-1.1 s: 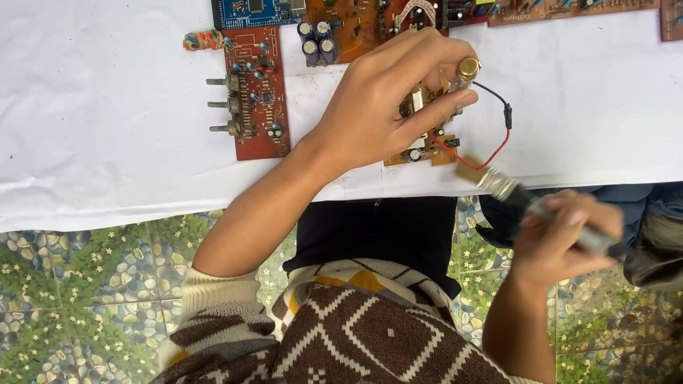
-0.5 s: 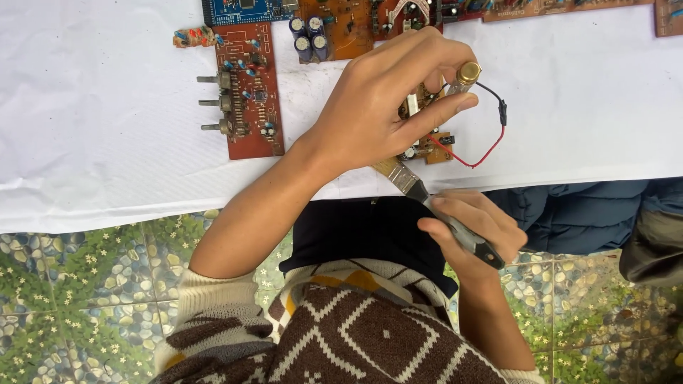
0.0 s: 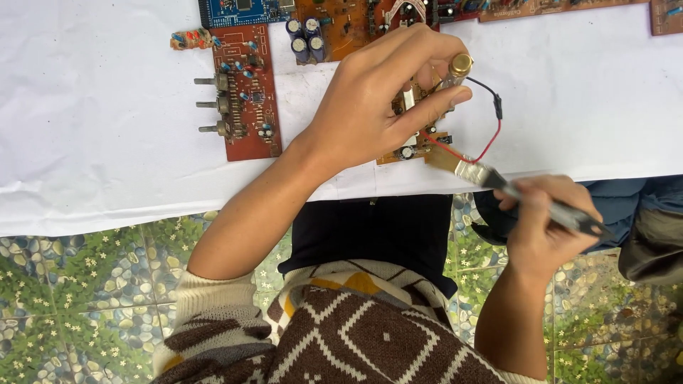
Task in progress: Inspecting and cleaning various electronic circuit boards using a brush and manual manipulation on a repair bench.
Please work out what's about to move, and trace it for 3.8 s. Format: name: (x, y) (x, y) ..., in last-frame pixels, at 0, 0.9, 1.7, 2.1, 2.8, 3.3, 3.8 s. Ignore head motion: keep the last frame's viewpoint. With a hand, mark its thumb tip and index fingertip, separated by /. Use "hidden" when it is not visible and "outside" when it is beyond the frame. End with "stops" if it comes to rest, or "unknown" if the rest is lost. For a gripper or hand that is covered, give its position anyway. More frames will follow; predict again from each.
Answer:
paintbrush with black and grey handle: (514, 192) (527, 178) (594, 138) (538, 73) (599, 11) outside outside
small clear bottle with gold cap: (457, 70) (458, 73) outside hidden hidden outside (426, 31)
small orange circuit board with metal heatsink and red-black wire: (417, 127) (417, 127) (417, 127) (411, 117) (425, 85) stops
left hand: (467, 90)/(457, 72) (460, 100)/(467, 63) outside (405, 158)/(389, 55) outside/(363, 8) (434, 12)/outside (431, 52)/outside
right hand: (550, 191)/(535, 194) (544, 177)/(528, 172) (626, 138)/(609, 136) (551, 50)/(537, 59) outside/(623, 29) outside outside

